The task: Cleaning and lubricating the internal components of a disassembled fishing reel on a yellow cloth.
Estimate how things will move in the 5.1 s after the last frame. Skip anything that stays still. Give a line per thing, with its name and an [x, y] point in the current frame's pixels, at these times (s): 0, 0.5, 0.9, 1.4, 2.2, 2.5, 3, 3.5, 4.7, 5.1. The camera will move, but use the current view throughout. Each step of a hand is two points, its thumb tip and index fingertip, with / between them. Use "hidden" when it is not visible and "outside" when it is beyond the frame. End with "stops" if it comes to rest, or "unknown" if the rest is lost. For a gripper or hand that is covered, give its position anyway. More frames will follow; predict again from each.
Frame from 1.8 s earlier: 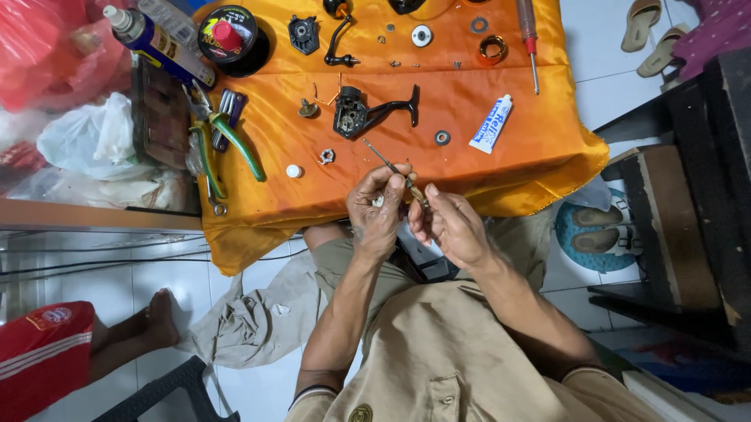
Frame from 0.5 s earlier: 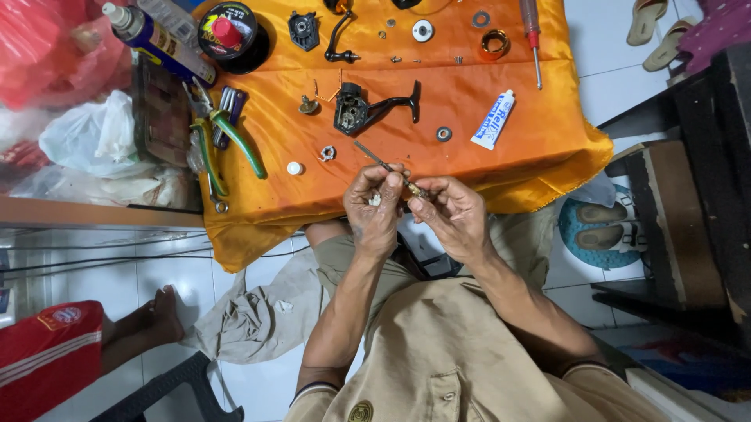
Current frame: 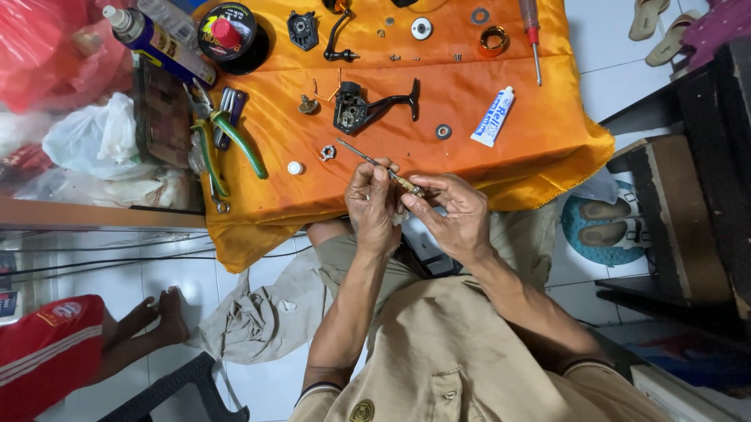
crumpled white tissue: [397, 218] [399, 218] [399, 222] [374, 197] [376, 196] [401, 218] [404, 219] [403, 218] [376, 201] [379, 205]
left hand: [378, 168]/[385, 164] [381, 170]/[389, 163] [383, 170]/[389, 165] [392, 169]/[399, 165] [396, 166]/[396, 165] [388, 162]/[391, 163] [392, 168]/[392, 169] [390, 166]/[395, 162] [393, 174]/[393, 172] [401, 180]/[405, 176]
right hand: [407, 197]/[414, 176] [408, 198]/[418, 180] [408, 201]/[420, 184] [426, 182]/[412, 202] [422, 182]/[417, 176] [415, 197]/[419, 177] [423, 194]/[426, 185] [433, 191]/[424, 184] [421, 204]/[428, 187] [433, 191]/[417, 203]

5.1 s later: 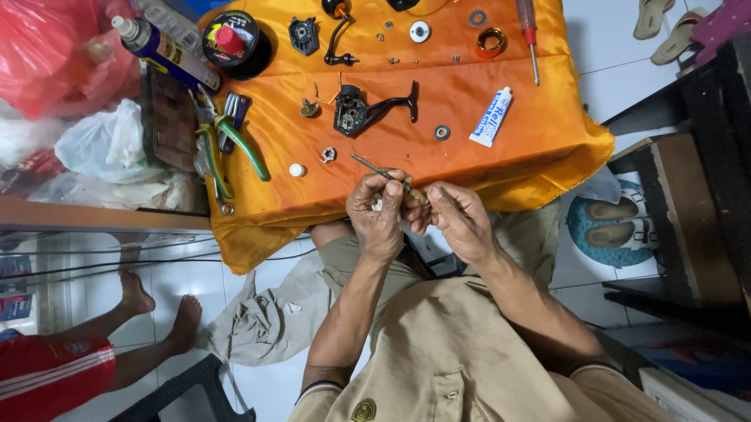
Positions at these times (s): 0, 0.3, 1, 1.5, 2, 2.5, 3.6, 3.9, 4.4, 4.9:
left hand: [399, 179]/[404, 176] [395, 179]/[390, 182] [397, 177]/[396, 179] [391, 177]/[392, 178] [395, 174]/[394, 177] [397, 175]/[398, 175] [389, 178]/[387, 177] [391, 178]/[388, 181] [390, 172]/[389, 166] [398, 175]/[395, 171]
right hand: [431, 190]/[416, 202] [419, 207]/[426, 186] [425, 199]/[422, 189] [430, 195]/[418, 194] [425, 195]/[418, 192] [428, 187]/[411, 195] [418, 203]/[416, 192] [421, 201]/[419, 190] [417, 201]/[415, 191] [415, 195]/[420, 176]

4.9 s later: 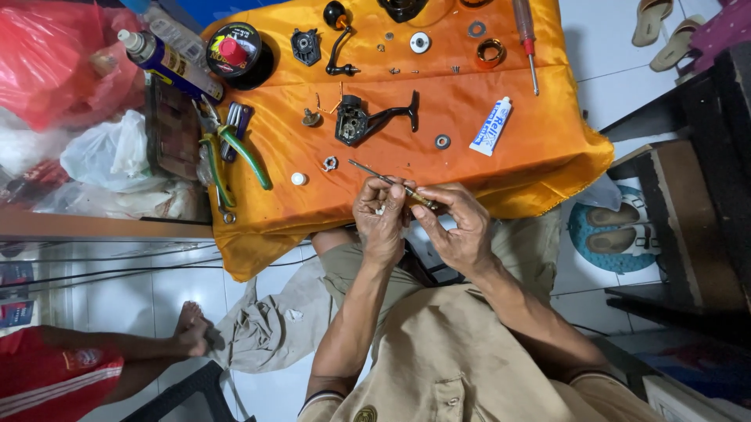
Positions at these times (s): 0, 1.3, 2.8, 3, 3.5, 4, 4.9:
metal reel shaft with brass pinion gear: [393, 184] [369, 173] [386, 185] [379, 181] [382, 180] [380, 182] [381, 196]
crumpled white tissue: [379, 211] [416, 198] [440, 175] [449, 179] [417, 199] [411, 198] [419, 204]
left hand: [400, 186]/[397, 182] [369, 171]/[369, 179] [402, 187]/[391, 189] [388, 180]/[380, 184] [393, 181]/[385, 185] [395, 180]/[386, 188] [395, 188]/[386, 197]
right hand: [417, 206]/[421, 187] [434, 199]/[428, 193] [452, 167]/[432, 168] [462, 171]/[454, 173] [416, 193]/[407, 189] [403, 198]/[402, 175] [428, 187]/[406, 197]

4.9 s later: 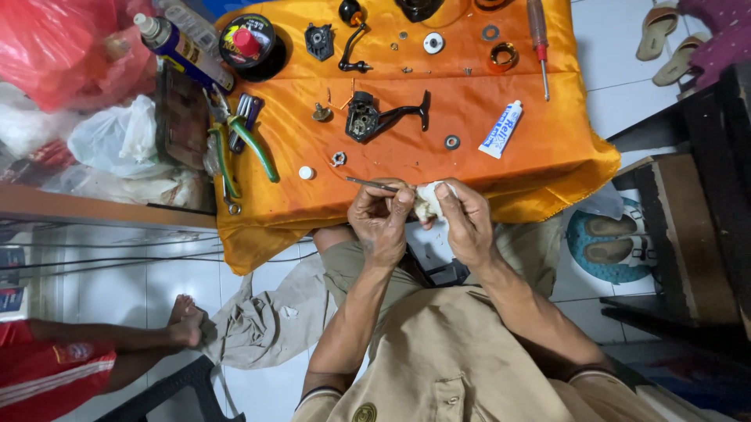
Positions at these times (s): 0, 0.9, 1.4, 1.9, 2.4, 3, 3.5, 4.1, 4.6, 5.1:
metal reel shaft with brass pinion gear: [392, 190] [390, 180] [382, 174] [389, 174] [394, 180] [401, 184] [393, 178] [397, 180] [402, 181] [401, 175]
crumpled white tissue: [429, 200] [440, 204] [445, 208] [428, 196] [428, 197] [444, 192] [437, 205] [441, 202] [428, 197] [418, 201]
left hand: [407, 183]/[397, 192] [400, 179]/[389, 187] [381, 170]/[376, 176] [396, 172]/[388, 179] [411, 177]/[400, 178] [427, 188]/[418, 170] [402, 183]/[403, 171] [392, 179]/[396, 172] [406, 183]/[400, 181] [403, 183]/[399, 179]
right hand: [440, 183]/[417, 193] [431, 200]/[422, 181] [459, 191]/[427, 180] [413, 196]/[413, 169] [435, 178]/[417, 184] [443, 180]/[429, 175] [435, 196]/[427, 182] [447, 181]/[429, 176] [432, 181]/[417, 174] [430, 189]/[416, 186]

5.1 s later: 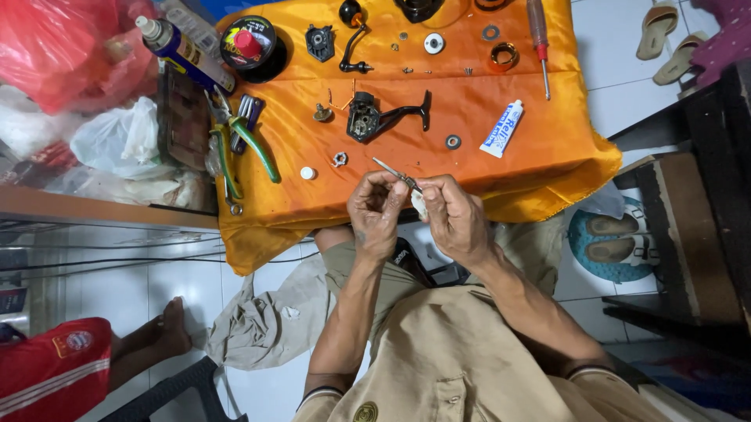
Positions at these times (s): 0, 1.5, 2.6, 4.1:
metal reel shaft with brass pinion gear: [401, 177] [394, 175] [388, 178] [404, 203]
crumpled white tissue: [419, 203] [443, 186] [438, 199] [447, 223]
left hand: [403, 185]/[400, 180] [384, 172]/[385, 174] [377, 171]/[372, 180] [394, 197]/[390, 204]
right hand: [431, 190]/[416, 188] [453, 171]/[435, 160] [429, 195]/[421, 176] [416, 216]/[423, 201]

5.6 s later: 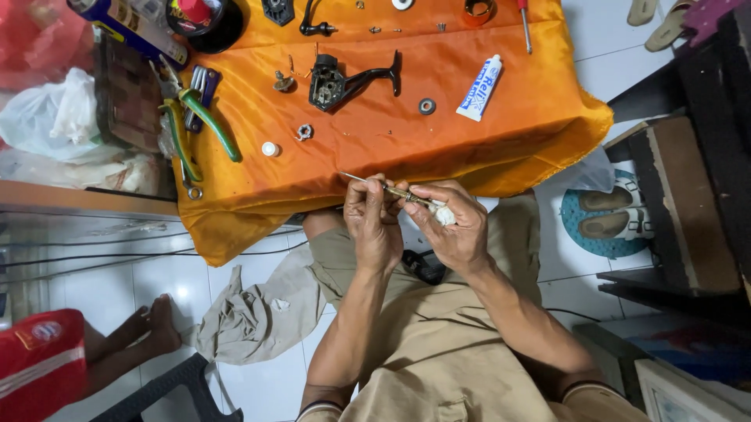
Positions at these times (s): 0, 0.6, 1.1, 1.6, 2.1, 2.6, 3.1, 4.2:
crumpled white tissue: [442, 213] [454, 218] [453, 219] [459, 208] [427, 206] [440, 221] [447, 217] hidden
left hand: [370, 180]/[375, 181] [365, 181]/[375, 176] [385, 188]/[392, 187] [378, 186]/[385, 189] [378, 187]/[381, 189] [374, 185]/[379, 185] [369, 185]/[373, 179] [372, 188]/[372, 190]
right hand: [409, 204]/[414, 187] [418, 210]/[425, 195] [420, 209]/[426, 195] [440, 220]/[450, 178] [418, 207]/[411, 172] [442, 196]/[423, 184] [424, 211]/[416, 200] [413, 210]/[397, 179]

